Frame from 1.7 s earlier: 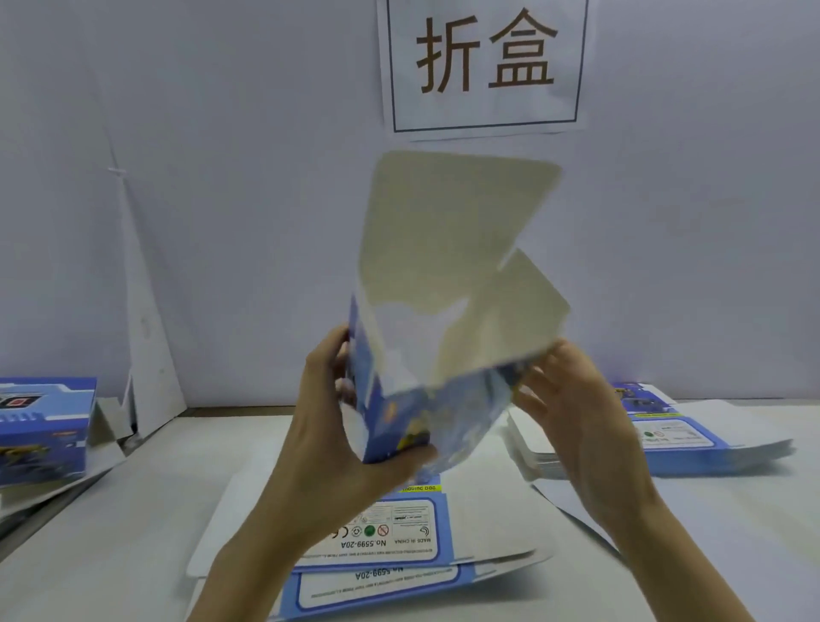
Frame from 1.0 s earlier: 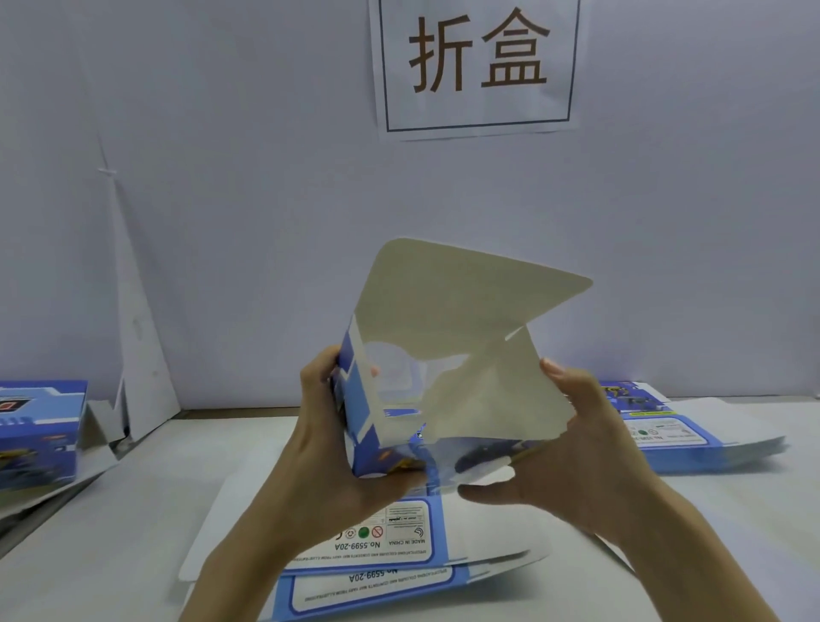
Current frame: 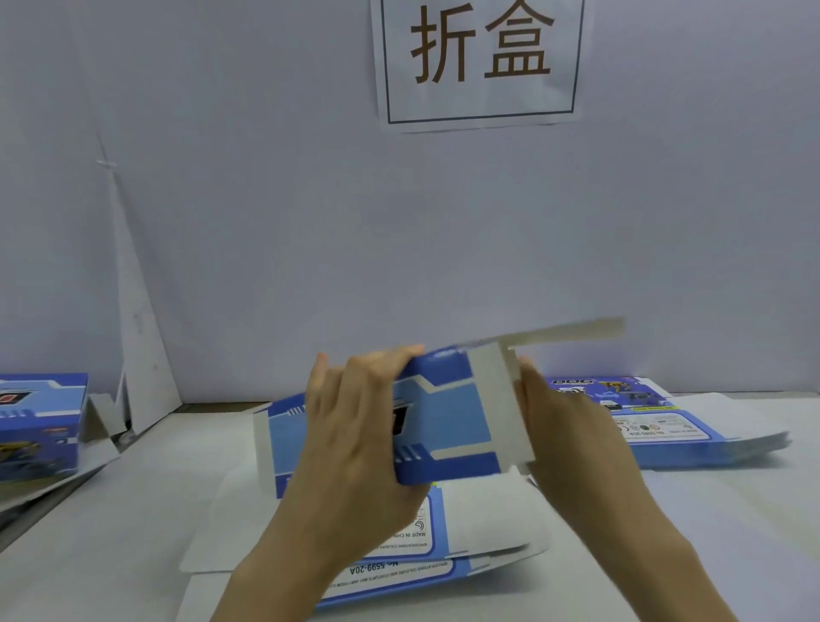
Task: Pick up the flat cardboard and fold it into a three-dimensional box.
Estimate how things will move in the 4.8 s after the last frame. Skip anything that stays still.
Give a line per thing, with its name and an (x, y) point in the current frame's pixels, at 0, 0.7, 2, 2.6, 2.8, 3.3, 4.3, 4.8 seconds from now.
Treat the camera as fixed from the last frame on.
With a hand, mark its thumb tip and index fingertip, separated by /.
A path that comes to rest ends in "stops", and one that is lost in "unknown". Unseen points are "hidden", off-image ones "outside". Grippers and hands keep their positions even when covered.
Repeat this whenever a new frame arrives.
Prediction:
blue robot dog toy box: (397, 423) (410, 408) (417, 420) (431, 410) (429, 421) (422, 406) (398, 391) (403, 400)
left hand: (449, 467)/(422, 353) (442, 475)/(393, 348) (326, 388)/(335, 428) (387, 391)/(381, 334) (418, 464)/(397, 333) (344, 376)/(363, 331) (447, 470)/(333, 288) (463, 489)/(385, 295)
right hand: (515, 391)/(505, 375) (490, 380)/(478, 411) (492, 394)/(509, 432) (486, 372)/(479, 336) (491, 372)/(482, 319) (516, 411)/(501, 302) (522, 348)/(488, 373) (555, 338)/(548, 337)

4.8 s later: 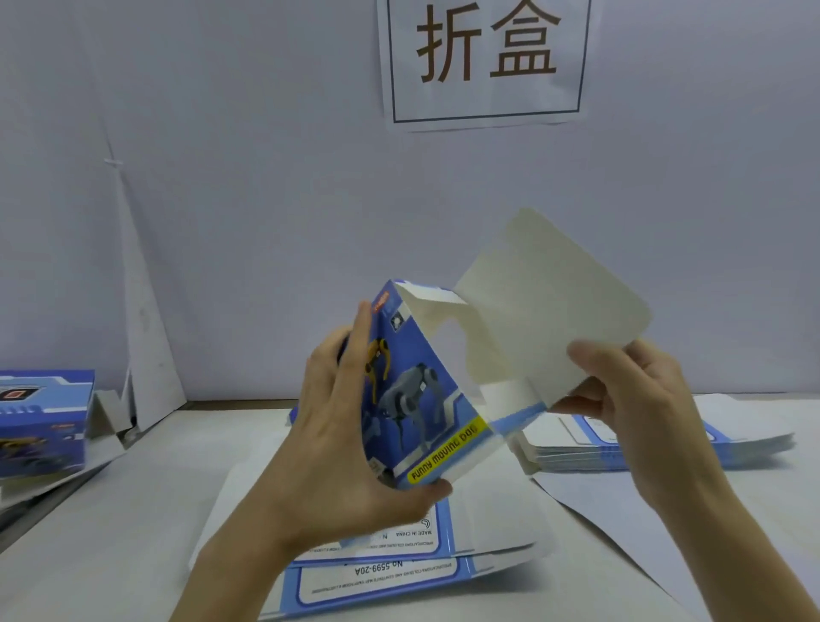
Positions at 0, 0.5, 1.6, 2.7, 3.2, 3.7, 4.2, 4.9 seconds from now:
blue robot dog toy box: (410, 398) (418, 391) (379, 408) (371, 413) (375, 413) (449, 345) (355, 327) (450, 441)
left hand: (470, 487)/(393, 293) (443, 488)/(383, 298) (437, 499)/(406, 320) (457, 487)/(418, 331) (451, 490)/(414, 331) (448, 437)/(379, 287) (360, 382)/(351, 358) (360, 367)/(343, 380)
right hand: (562, 337)/(556, 336) (504, 382)/(479, 378) (564, 341)/(534, 325) (463, 398)/(449, 319) (439, 430)/(444, 328) (440, 415)/(497, 308) (418, 471)/(391, 382) (471, 467)/(477, 355)

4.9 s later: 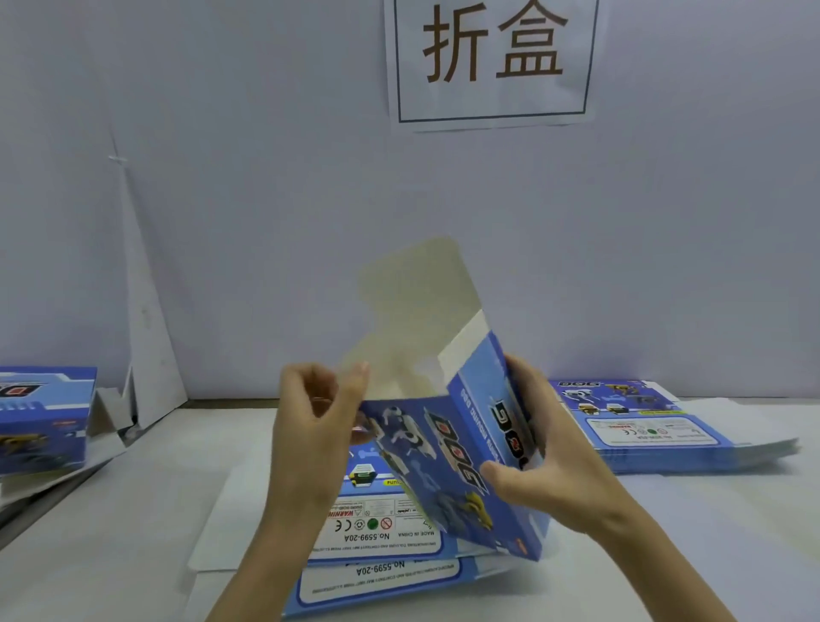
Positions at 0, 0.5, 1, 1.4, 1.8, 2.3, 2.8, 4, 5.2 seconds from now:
blue robot dog toy box: (455, 442) (441, 442) (428, 448) (402, 454) (415, 459) (413, 451) (412, 448) (434, 455) (421, 448)
left hand: (366, 367)/(347, 380) (388, 379)/(365, 414) (386, 381)/(356, 411) (338, 370)/(341, 404) (341, 381)/(349, 418) (338, 397)/(352, 401) (303, 378)/(356, 374) (488, 500)/(366, 376) (451, 488)/(363, 373)
right hand: (476, 469)/(483, 357) (503, 386)/(488, 368) (512, 378)/(487, 384) (463, 394)/(466, 355) (496, 388)/(482, 360) (496, 383)/(489, 347) (443, 472)/(456, 377) (459, 482)/(456, 389) (493, 328)/(481, 312)

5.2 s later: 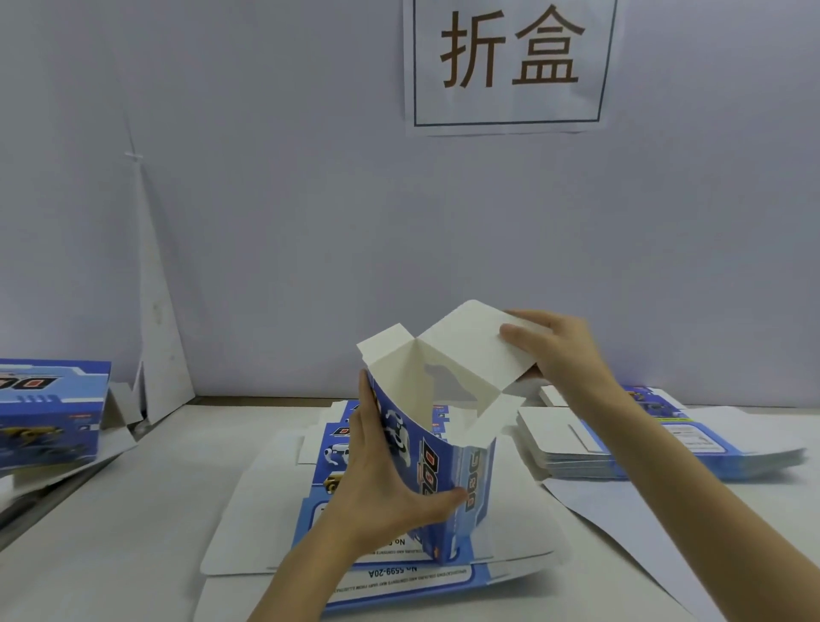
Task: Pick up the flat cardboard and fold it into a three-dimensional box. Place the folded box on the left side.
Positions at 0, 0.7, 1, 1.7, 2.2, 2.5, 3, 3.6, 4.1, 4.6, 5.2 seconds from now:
blue robot dog toy box: (436, 449) (427, 453) (400, 441) (434, 429) (442, 434) (442, 425) (489, 409) (444, 404) outside outside outside
left hand: (466, 489)/(380, 374) (479, 487)/(371, 376) (456, 448)/(332, 365) (422, 469)/(410, 450) (425, 474)/(410, 445) (434, 491)/(410, 445) (424, 458)/(393, 373) (401, 472)/(384, 407) (204, 313)/(180, 302) (428, 587)/(420, 494) (415, 595)/(426, 545)
right hand: (507, 332)/(495, 316) (482, 300)/(475, 281) (511, 328)/(522, 289) (457, 491)/(472, 433) (454, 494)/(471, 441) (457, 488)/(468, 440) (474, 465)/(489, 428) (453, 472)/(457, 415) (400, 511)/(394, 434) (431, 569)/(421, 484) (499, 484)/(481, 465)

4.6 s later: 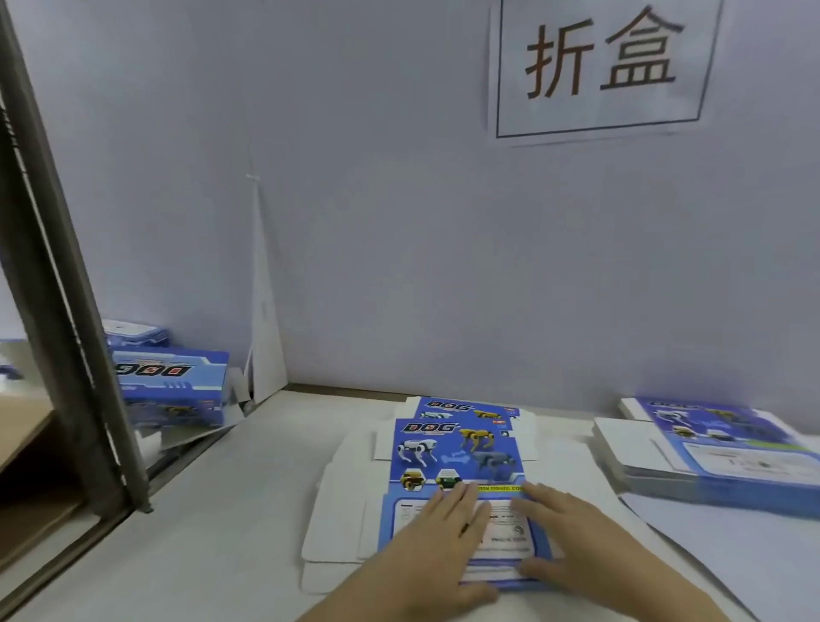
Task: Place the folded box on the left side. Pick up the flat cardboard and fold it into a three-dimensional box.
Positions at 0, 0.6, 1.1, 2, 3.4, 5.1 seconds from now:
blue robot dog toy box: (455, 498) (461, 489) (519, 376) (553, 405) (546, 412) (515, 374)
left hand: (501, 577)/(493, 490) (489, 582)/(500, 537) (457, 339)/(463, 348) (512, 384)/(472, 334) (492, 402)/(479, 375) (518, 390)/(481, 327)
right hand: (504, 560)/(495, 481) (576, 487)/(557, 467) (611, 365)/(604, 337) (577, 396)/(569, 395) (609, 397)/(593, 382) (558, 410)/(583, 354)

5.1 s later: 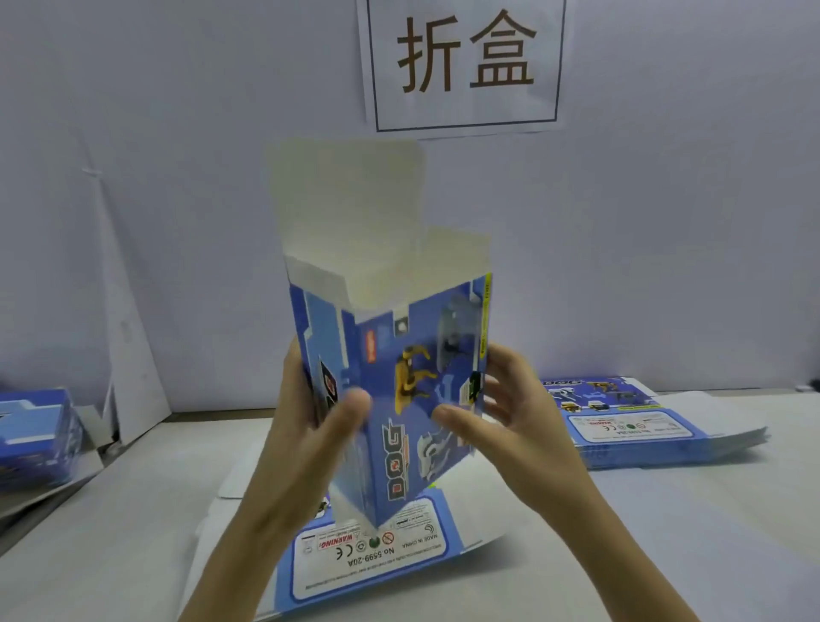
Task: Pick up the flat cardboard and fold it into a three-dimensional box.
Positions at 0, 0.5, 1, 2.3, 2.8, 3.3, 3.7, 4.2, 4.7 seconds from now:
blue robot dog toy box: (391, 378) (420, 394) (449, 409) (427, 420) (405, 431) (403, 420) (409, 385) (413, 377) (385, 393)

